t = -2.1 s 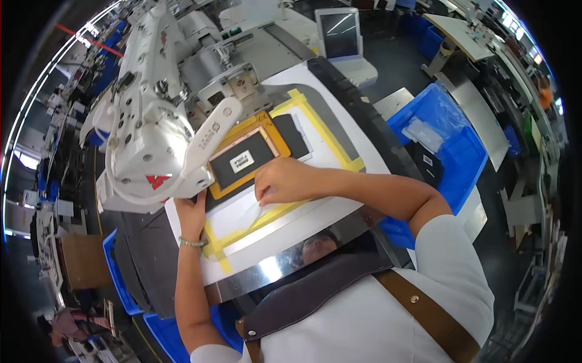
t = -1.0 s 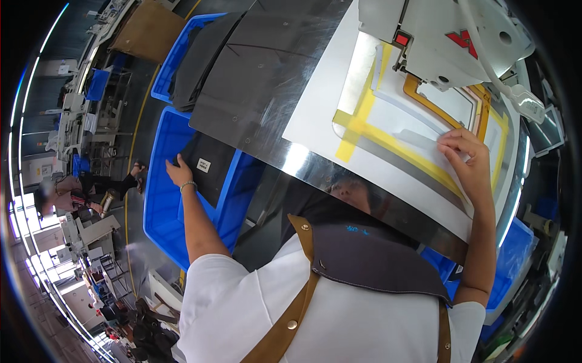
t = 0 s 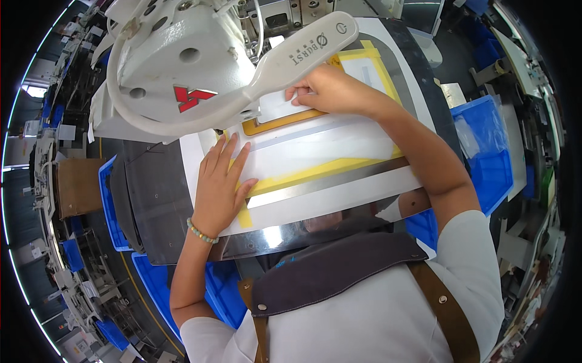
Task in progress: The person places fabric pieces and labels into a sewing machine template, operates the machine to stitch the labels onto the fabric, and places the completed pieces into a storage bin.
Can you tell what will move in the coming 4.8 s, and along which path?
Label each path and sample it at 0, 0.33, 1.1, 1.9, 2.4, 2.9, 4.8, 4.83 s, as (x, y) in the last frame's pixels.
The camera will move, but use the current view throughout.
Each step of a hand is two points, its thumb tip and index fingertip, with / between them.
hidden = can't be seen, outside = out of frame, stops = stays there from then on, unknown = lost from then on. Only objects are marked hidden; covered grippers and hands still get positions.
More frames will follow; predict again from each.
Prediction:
translucent white backing strip: (277, 107) (277, 108) (273, 109) (294, 95) (291, 94) (294, 94) (315, 87) (315, 87)
left hand: (254, 177)/(248, 146) (271, 162)/(261, 129) (275, 160)/(262, 123) (275, 154)/(263, 122) (274, 154)/(262, 122) (275, 154)/(262, 122) (214, 205)/(214, 194) (208, 211)/(208, 200)
right hand: (298, 104)/(295, 102) (291, 101)/(285, 99) (287, 99)/(287, 96) (325, 89)/(318, 78) (332, 102)/(333, 89) (338, 94)/(337, 97) (274, 158)/(261, 153) (275, 157)/(261, 152)

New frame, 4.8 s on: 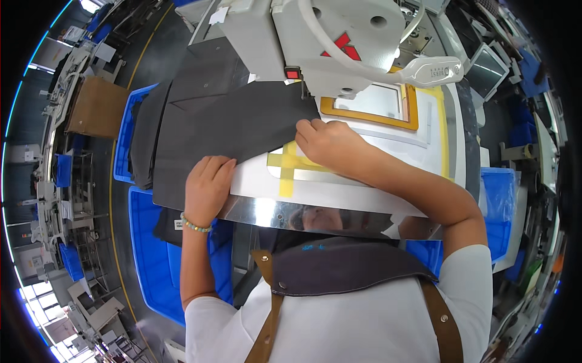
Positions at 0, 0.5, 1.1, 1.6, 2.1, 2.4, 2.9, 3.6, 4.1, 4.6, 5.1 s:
black fabric panel: (236, 124) (307, 114) (396, 104) (412, 107) (399, 110) (406, 112) (406, 110) (401, 130) stops
black patch with white label: hidden hidden hidden hidden (488, 221) (466, 219) (494, 176) (357, 100) (358, 97) stops
left hand: (236, 172)/(241, 161) (229, 156)/(243, 139) (286, 135)/(301, 124) (286, 139)/(295, 121) (271, 129)/(284, 114) (277, 126)/(289, 112) (271, 118)/(283, 103) (314, 98)/(333, 85) (272, 90)/(286, 78) (285, 89)/(298, 73) (307, 84)/(317, 65)
right hand: (320, 146)/(309, 137) (368, 142)/(366, 137) (425, 154)/(422, 145) (416, 162)/(421, 145) (472, 152)/(479, 143) (474, 212)/(474, 212) (493, 174)/(493, 169) (366, 102)/(358, 97) (344, 118)/(330, 110) (345, 118)/(332, 110) (343, 113)/(332, 110)

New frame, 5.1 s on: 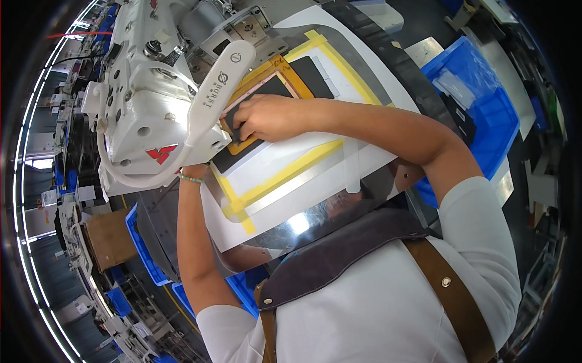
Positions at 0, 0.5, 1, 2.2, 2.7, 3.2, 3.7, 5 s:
black patch with white label: (247, 115) (248, 125) (258, 142) (269, 132) (267, 132) (269, 133) stops
left hand: (219, 134)/(215, 114) (205, 152)/(204, 138) (204, 153)/(203, 144) (283, 163)/(283, 136) (289, 154)/(286, 132) (291, 144)/(287, 127) (275, 148)/(275, 133) (280, 153)/(280, 137)
right hand: (254, 137)/(245, 140) (251, 132)/(241, 134) (264, 152)/(253, 153) (311, 123)/(294, 114) (308, 128)/(289, 119) (307, 129)/(294, 120) (312, 112)/(303, 107) (312, 147)/(297, 143)

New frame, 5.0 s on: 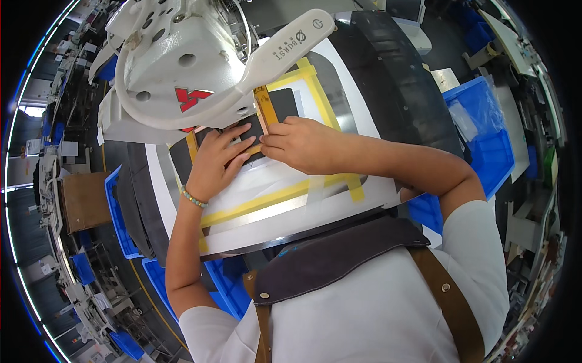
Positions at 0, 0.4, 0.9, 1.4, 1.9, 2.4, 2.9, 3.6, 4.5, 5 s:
black fabric panel: (238, 134) (238, 134) (223, 125) (221, 130) (229, 117) (214, 120) (143, 267) (152, 293) stops
black patch with white label: (236, 132) (231, 135) (220, 124) (220, 124) (220, 124) (211, 123) (152, 280) (162, 287) stops
translucent white backing strip: (316, 189) (316, 189) (297, 188) (290, 198) (271, 189) (252, 212) (274, 176) (269, 119) (225, 121) (245, 102)
left hand: (247, 156)/(252, 137) (241, 149)/(248, 131) (184, 139)/(181, 138) (175, 140)/(165, 128) (182, 143)/(179, 141) (166, 146)/(169, 141) (153, 287)/(153, 285) (142, 282)/(135, 282) (237, 170)/(224, 136) (228, 162)/(218, 138)
right hand: (284, 157)/(268, 149) (285, 144)/(274, 136) (294, 189)/(282, 181) (300, 194)/(301, 187) (294, 184)/(289, 184) (277, 202)/(270, 201) (310, 155)/(299, 155) (292, 109)/(289, 108) (230, 123)/(230, 122) (275, 91)/(272, 92)

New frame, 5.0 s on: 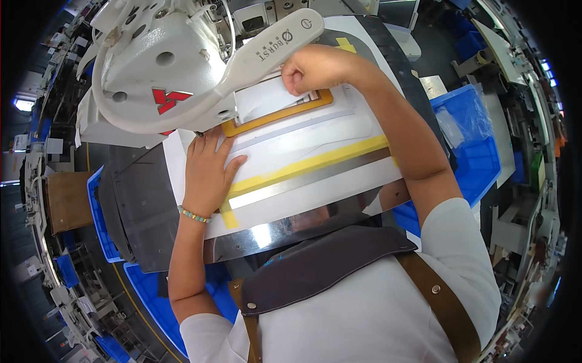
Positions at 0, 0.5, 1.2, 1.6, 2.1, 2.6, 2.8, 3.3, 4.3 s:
translucent white backing strip: (267, 100) (266, 99) (280, 98) (276, 101) (274, 96) (274, 96) (274, 96) hidden hidden
black fabric panel: hidden hidden (103, 211) (100, 212) (125, 211) (145, 198) (155, 185) (262, 102) (287, 94)
left hand: (244, 158)/(233, 133) (241, 155)/(232, 131) (120, 211)/(118, 209) (118, 213)/(117, 211) (174, 218)/(171, 210) (161, 241)/(159, 234) (161, 231)/(158, 218) (211, 161)/(216, 145) (216, 166)/(218, 152)
right hand: (296, 92)/(292, 93) (313, 93)/(307, 98) (304, 77)/(308, 79) (310, 92)/(307, 89) (252, 179)/(228, 169) (224, 169)/(223, 165) (237, 160)/(234, 157) (346, 112)/(345, 112) (366, 121)/(350, 109)

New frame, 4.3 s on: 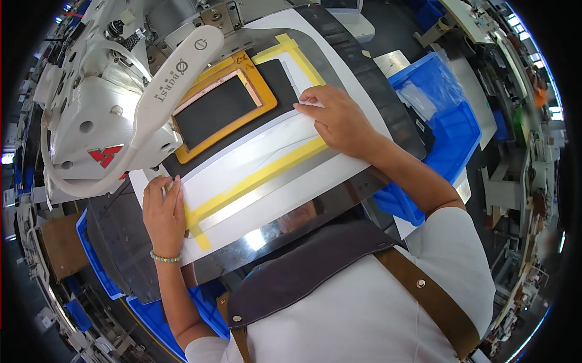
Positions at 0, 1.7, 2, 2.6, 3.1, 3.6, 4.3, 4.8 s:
black fabric panel: (218, 113) (206, 129) (222, 92) stops
black patch with white label: hidden (245, 100) (210, 122) (210, 118) (208, 117) (204, 111) (210, 140) (231, 142)
left hand: (180, 192)/(179, 179) (164, 165)/(163, 155) (183, 145)/(186, 128) (169, 152)/(167, 134) (167, 153)/(166, 134) (171, 134)/(175, 116) (152, 155)/(150, 141) (172, 173)/(173, 166)
right hand: (319, 117)/(300, 108) (260, 86)/(257, 87) (223, 110)/(217, 109) (215, 144)/(201, 148) (212, 141)/(200, 146) (210, 133)/(200, 139) (216, 146)/(201, 148) (268, 134)/(252, 120)

